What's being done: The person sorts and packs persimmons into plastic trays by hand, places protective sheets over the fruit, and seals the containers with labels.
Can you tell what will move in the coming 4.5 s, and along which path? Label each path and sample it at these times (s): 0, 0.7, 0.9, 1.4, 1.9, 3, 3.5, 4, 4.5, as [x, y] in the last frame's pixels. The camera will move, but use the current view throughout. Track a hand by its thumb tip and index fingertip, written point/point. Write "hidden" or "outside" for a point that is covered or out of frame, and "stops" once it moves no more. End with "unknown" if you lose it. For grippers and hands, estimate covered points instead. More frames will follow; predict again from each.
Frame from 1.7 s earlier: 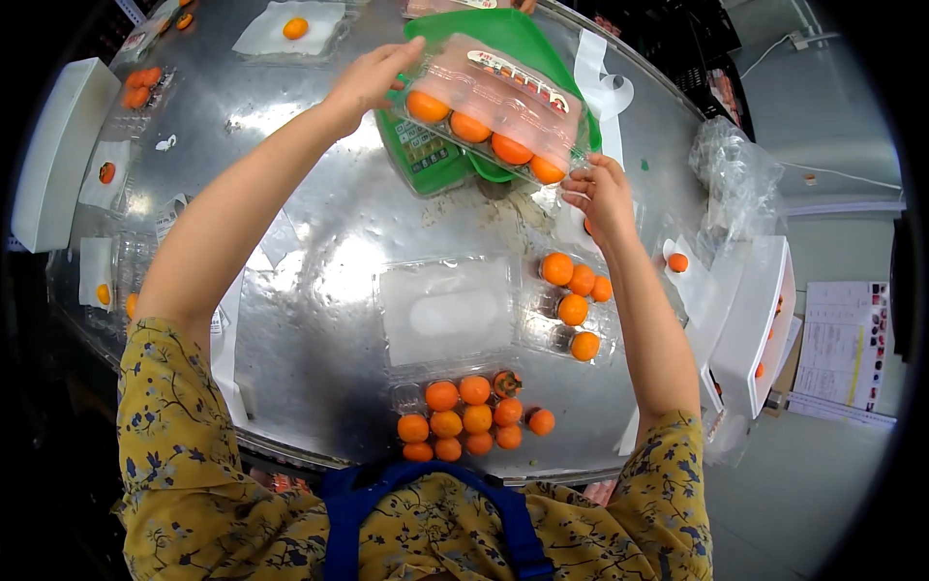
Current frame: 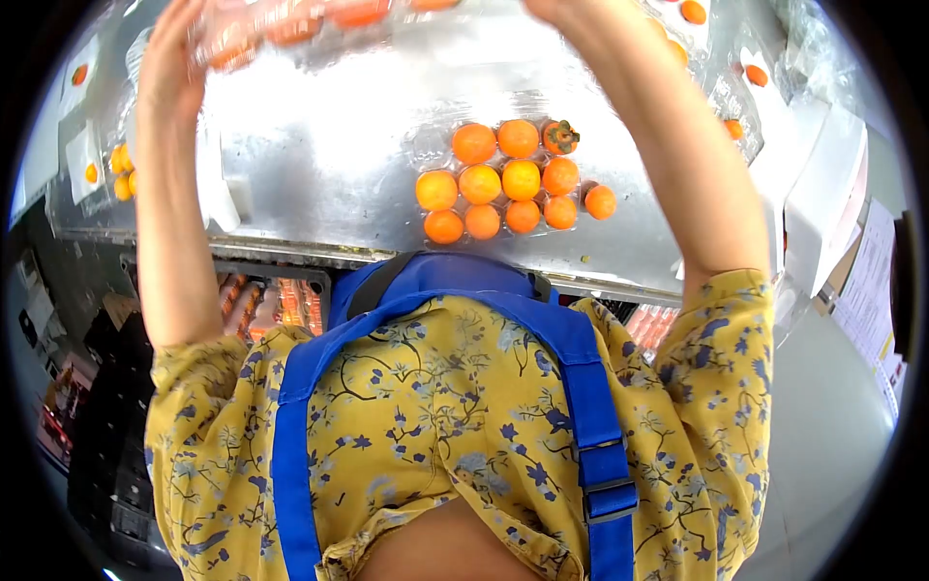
clear plastic clamshell of persimmons: [334, 15] [342, 129] [331, 130] [335, 118] stops
translucent white protective sheet: hidden [338, 125] [327, 124] [317, 102] [332, 103] [312, 60] [306, 42] [301, 34] [301, 34]
left hand: [190, 3]/outside [279, 160]/[278, 153] [252, 150]/[271, 149] [207, 106]/[242, 76] [221, 86]/[242, 59] [281, 55]/[286, 34] [286, 57]/[282, 35] [274, 54]/[272, 43] [272, 55]/[273, 48]
right hand: outside [381, 97]/[397, 98] [404, 85]/[402, 97] [383, 124]/[364, 95] [370, 72]/[358, 59] [297, 13]/outside [422, 125]/[415, 97] [391, 120]/[383, 93] [331, 87]/[322, 61]

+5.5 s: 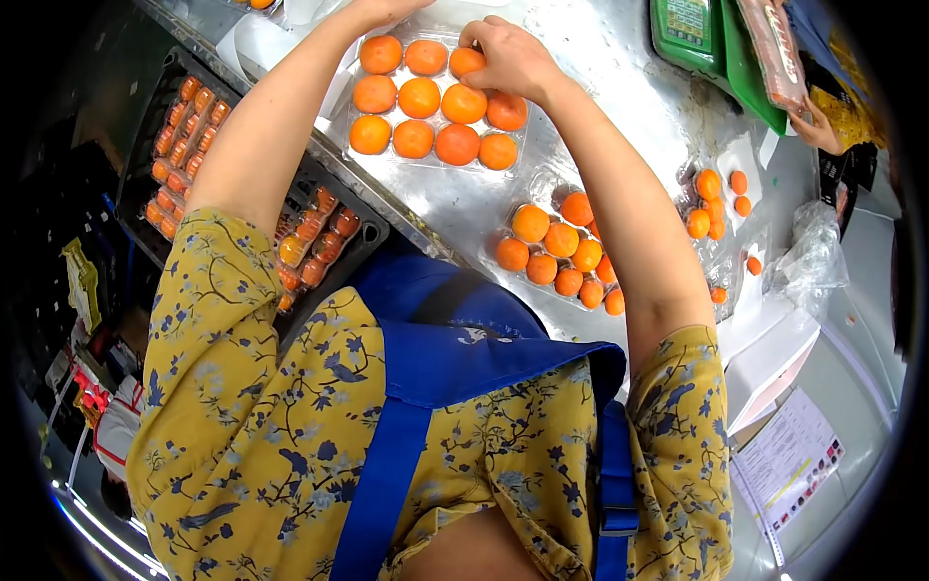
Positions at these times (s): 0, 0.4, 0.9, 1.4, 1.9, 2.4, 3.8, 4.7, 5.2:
orange persimmon: [467, 62] [480, 60] [646, 305] [590, 324] [599, 328] [609, 332] stops
orange persimmon: [601, 222] [601, 222] [601, 222] [601, 222] [601, 222] [601, 222] [615, 232] [637, 259] [648, 285]
right hand: [474, 73]/[472, 46] [484, 70]/[477, 34] [654, 314]/[656, 294] [596, 331]/[599, 316] [584, 239]/[605, 212] [610, 244]/[630, 222] [608, 244]/[628, 219] [641, 271]/[653, 243] [638, 300]/[673, 280]

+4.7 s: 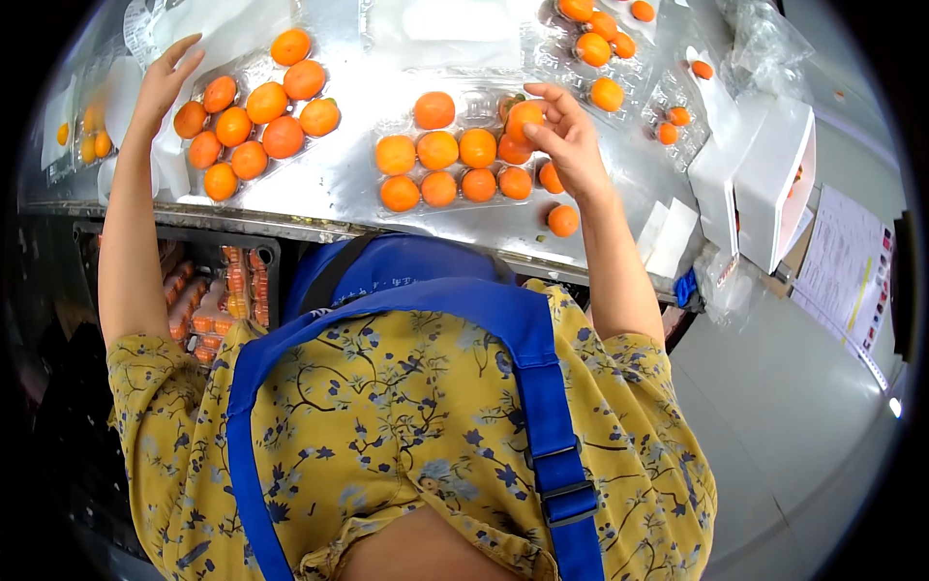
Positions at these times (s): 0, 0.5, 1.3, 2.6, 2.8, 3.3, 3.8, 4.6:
orange persimmon: [525, 121] [548, 136] [587, 131] hidden hidden hidden hidden hidden
left hand: [199, 53]/[198, 37] [207, 63]/[203, 51] [203, 66]/[199, 54] [209, 68]/[203, 57] [215, 65]/[206, 57] [216, 63]/[204, 47] [217, 63]/[206, 46] [216, 58]/[211, 42]
right hand: [527, 128]/[528, 92] [532, 159]/[556, 110] [600, 148]/[587, 100] [811, 205]/[798, 173] [718, 148]/[698, 144] [490, 194]/[512, 166] [488, 190]/[504, 165] [528, 155]/[488, 139]

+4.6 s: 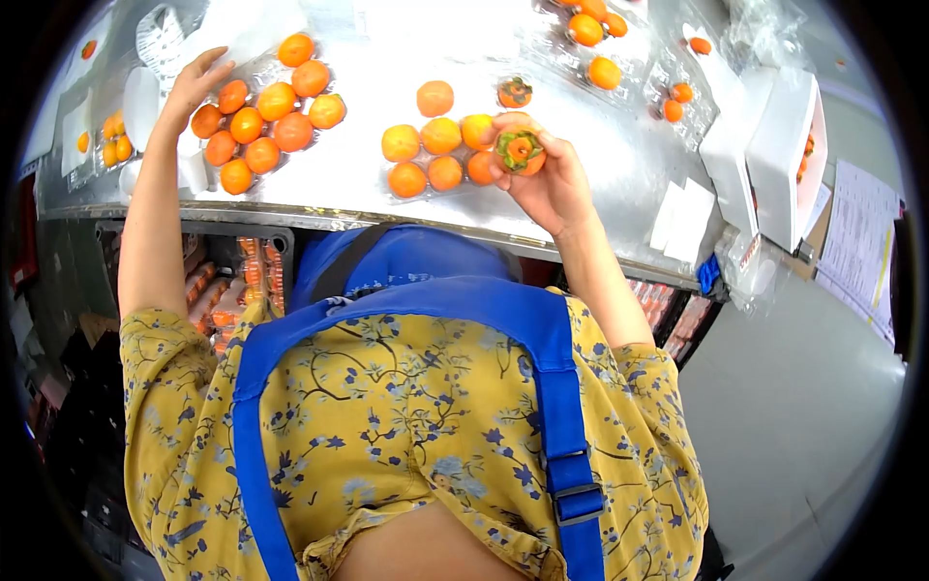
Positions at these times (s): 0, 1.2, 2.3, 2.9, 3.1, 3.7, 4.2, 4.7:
orange persimmon with green calyx: [520, 153] [192, 34] [238, 47] [230, 62] [209, 53] [210, 23] [249, 60] [247, 64]
left hand: [229, 64]/[224, 50] [175, 39]/[206, 25] [180, 34]/[213, 30] [177, 41]/[205, 33] [180, 39]/[208, 30] [180, 41]/[207, 30] [182, 42]/[208, 33] [193, 34]/[214, 28]
right hand: [544, 133]/[501, 119] [193, 15]/[209, 49] [252, 55]/[229, 36] [238, 73]/[230, 56] [210, 25]/[200, 59] outside/[187, 53] [259, 66]/[240, 48] [253, 75]/[244, 49]

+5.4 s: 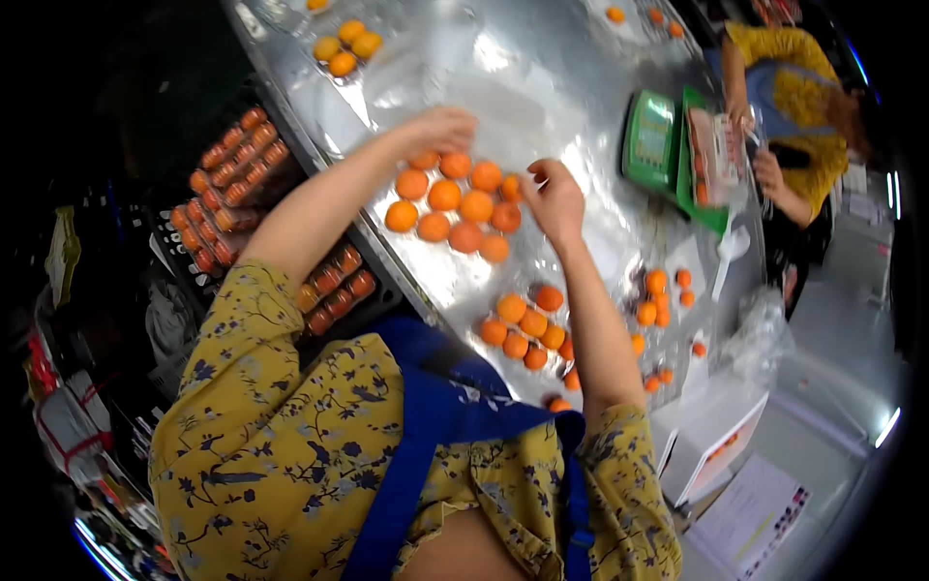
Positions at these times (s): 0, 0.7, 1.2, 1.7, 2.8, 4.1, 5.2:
translucent white protective sheet: [508, 113] [502, 121] [492, 137] [485, 136] [463, 195] [462, 190] [458, 187]
left hand: [476, 123]/[474, 124] [443, 108]/[450, 107] [390, 123]/[401, 131] [390, 103]/[415, 104] [414, 224]/[406, 179] [397, 206]/[392, 174] [394, 194]/[390, 198]
right hand: [523, 180]/[535, 175] [542, 137]/[547, 135] [538, 158]/[546, 152] [531, 165]/[545, 152] [523, 256]/[519, 225] [473, 247]/[469, 252] [418, 245]/[410, 253]

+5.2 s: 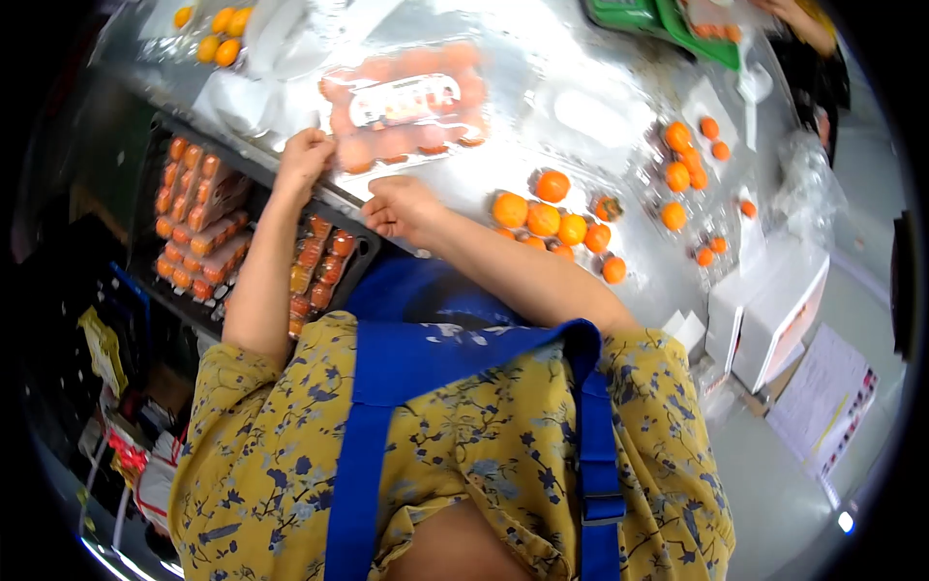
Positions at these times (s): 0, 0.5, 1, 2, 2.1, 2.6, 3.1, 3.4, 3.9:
white strip of label backing paper: [269, 65] [269, 65] [269, 65] [285, 31] [300, 34] [294, 36] [306, 44] [291, 59] [285, 20]
small white sticker label: hidden hidden hidden hidden hidden hidden hidden [312, 23] [386, 17]
left hand: [333, 142]/[331, 147] [374, 162]/[360, 124] [350, 113]/[340, 90] [315, 44]/[313, 38] [318, 45]/[312, 41] [304, 47]/[312, 38] [326, 35]/[319, 30] [303, 55]/[308, 45] [301, 47]/[285, 0]
right hand: [372, 183]/[367, 195] [599, 285]/[592, 282] [602, 259]/[598, 260] [323, 35]/[335, 20] [324, 38]/[339, 30] [337, 7]/[344, 14] [332, 6]/[334, 13] [329, 11]/[329, 20] [410, 15]/[405, 23]

